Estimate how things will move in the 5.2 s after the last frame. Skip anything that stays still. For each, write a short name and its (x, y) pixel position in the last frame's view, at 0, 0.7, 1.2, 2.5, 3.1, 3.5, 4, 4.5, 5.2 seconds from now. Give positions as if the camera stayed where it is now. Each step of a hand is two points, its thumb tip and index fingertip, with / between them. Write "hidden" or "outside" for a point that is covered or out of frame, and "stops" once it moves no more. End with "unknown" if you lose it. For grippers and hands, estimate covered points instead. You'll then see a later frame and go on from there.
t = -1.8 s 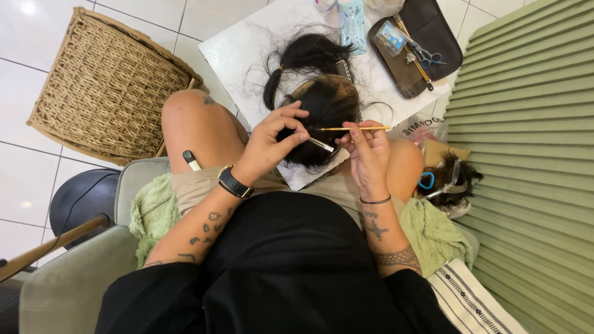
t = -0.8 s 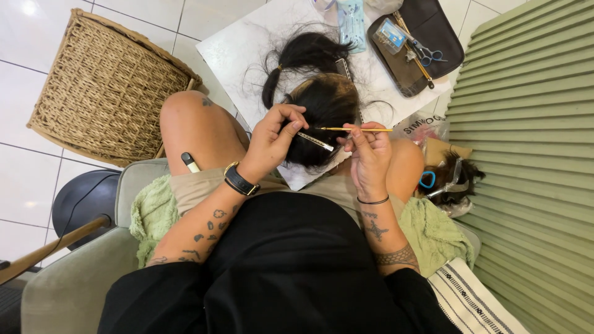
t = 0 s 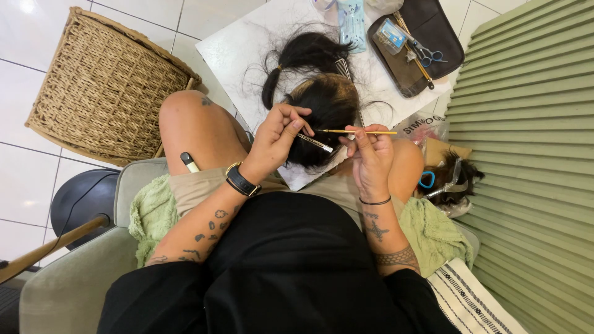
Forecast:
thin gold hair-ventilating needle: (359, 132) (369, 142) (436, 123) (364, 137) (356, 127) (356, 128) (355, 129) (364, 129) (363, 137)
left hand: (298, 120)/(300, 122) (309, 128)/(307, 130) (310, 130)/(307, 131) (323, 158)/(316, 156) (325, 157)/(318, 156) (309, 129)/(307, 126) (304, 122)/(303, 123) stops
right hand: (360, 130)/(368, 129) (363, 139)/(373, 143) (437, 119)/(441, 125) (364, 136)/(373, 136) (358, 126)/(363, 124) (353, 129)/(361, 125) (354, 128)/(361, 124) (364, 129)/(372, 126) (363, 134)/(372, 136)

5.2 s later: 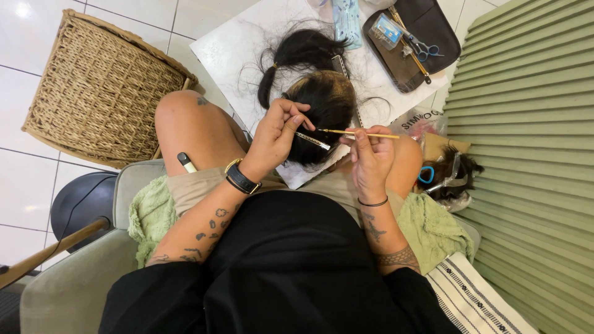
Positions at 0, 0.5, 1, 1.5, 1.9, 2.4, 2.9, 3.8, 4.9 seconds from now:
thin gold hair-ventilating needle: (360, 134) (366, 141) (436, 126) (417, 124) (361, 136) (361, 136) (352, 124) (353, 127) (362, 137)
left hand: (299, 116)/(300, 118) (306, 124)/(304, 126) (305, 120)/(305, 122) (317, 138)/(315, 139) (321, 155)/(314, 156) (322, 155)/(315, 155) (318, 153)/(315, 152) (294, 117)/(295, 119) (306, 121)/(305, 124)
right hand: (361, 131)/(369, 132) (359, 138)/(371, 142) (439, 121)/(442, 127) (416, 119)/(421, 125) (361, 135)/(369, 135) (359, 134)/(370, 135) (353, 123)/(359, 119) (351, 128)/(358, 123) (362, 132)/(370, 134)

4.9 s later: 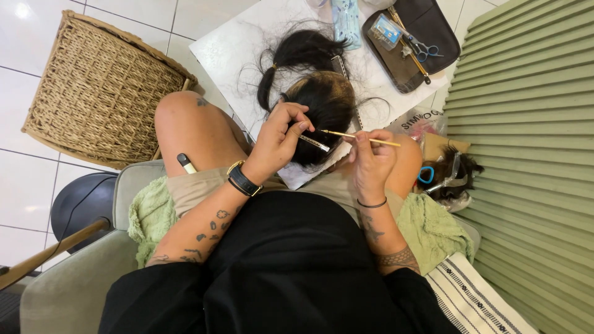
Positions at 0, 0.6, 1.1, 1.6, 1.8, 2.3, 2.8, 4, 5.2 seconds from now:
thin gold hair-ventilating needle: (362, 137) (410, 127) (347, 151) (412, 131) (357, 132) (347, 132) (346, 122) (345, 123) (369, 93)
left hand: (306, 122)/(305, 124) (311, 129)/(308, 131) (349, 111)/(344, 114) (308, 159)/(305, 156) (310, 164)/(306, 163) (309, 165)/(305, 165) (309, 166)/(305, 165) (276, 112)/(277, 114) (286, 120)/(286, 122)
right hand: (362, 133)/(370, 134) (400, 119)/(409, 126) (343, 150)/(349, 152) (411, 123)/(410, 126) (356, 128)/(366, 127) (339, 131)/(353, 130) (344, 120)/(355, 117) (342, 122)/(351, 118) (368, 89)/(378, 92)

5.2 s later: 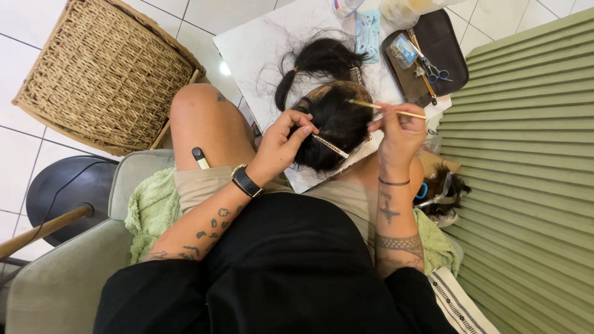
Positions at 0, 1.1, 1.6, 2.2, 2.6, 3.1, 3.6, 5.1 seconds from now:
thin gold hair-ventilating needle: (389, 109) (369, 137) (366, 137) (361, 134) (360, 135) (360, 133) (367, 136) (408, 135)
left hand: (309, 126)/(309, 127) (323, 163)/(319, 163) (324, 164)/(320, 163) (309, 135)/(306, 131) (311, 134)/(308, 130) (302, 118)/(302, 120) (308, 125)/(308, 126) (282, 62)/(282, 66)
right hand: (389, 105)/(398, 109) (365, 136)/(375, 135) (361, 135)/(371, 135) (360, 134)/(369, 130) (359, 135)/(367, 132) (361, 134)/(368, 131) (367, 134)/(376, 133) (410, 134)/(410, 135)

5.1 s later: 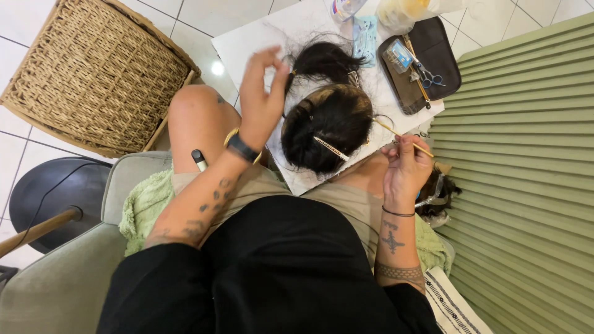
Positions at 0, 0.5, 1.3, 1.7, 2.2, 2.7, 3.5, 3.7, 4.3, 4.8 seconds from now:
thin gold hair-ventilating needle: (404, 138) (365, 138) (363, 134) (364, 139) (362, 135) (358, 131) stops
left hand: (283, 66)/(282, 70) (316, 168)/(313, 168) (308, 157)/(306, 157) (311, 168)/(309, 166) (311, 168)/(309, 167) (312, 170)/(310, 167) (306, 138)/(304, 133) (308, 136)/(305, 131) (310, 127)/(306, 125) (296, 122)/(295, 124)
right hand: (405, 138)/(406, 138) (361, 136)/(373, 132) (364, 132)/(371, 130) (362, 139)/(373, 136) (362, 134)/(371, 131) (357, 129)/(364, 126) stops

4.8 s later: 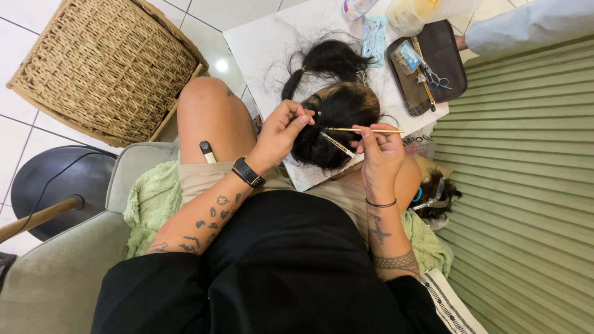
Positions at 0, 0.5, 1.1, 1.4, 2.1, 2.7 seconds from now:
thin gold hair-ventilating needle: (366, 130) (371, 129) (370, 137) (375, 131) (387, 121) (378, 101)
left hand: (306, 116)/(305, 117) (312, 119)/(312, 122) (312, 119)/(312, 121) (318, 124)/(317, 126) (295, 60)/(293, 60) (235, 84)/(217, 54)
right hand: (367, 128)/(373, 127) (376, 129)/(384, 127) (373, 132)/(381, 136) (378, 126)/(387, 129) (396, 120)/(400, 117) (382, 115)/(390, 105)

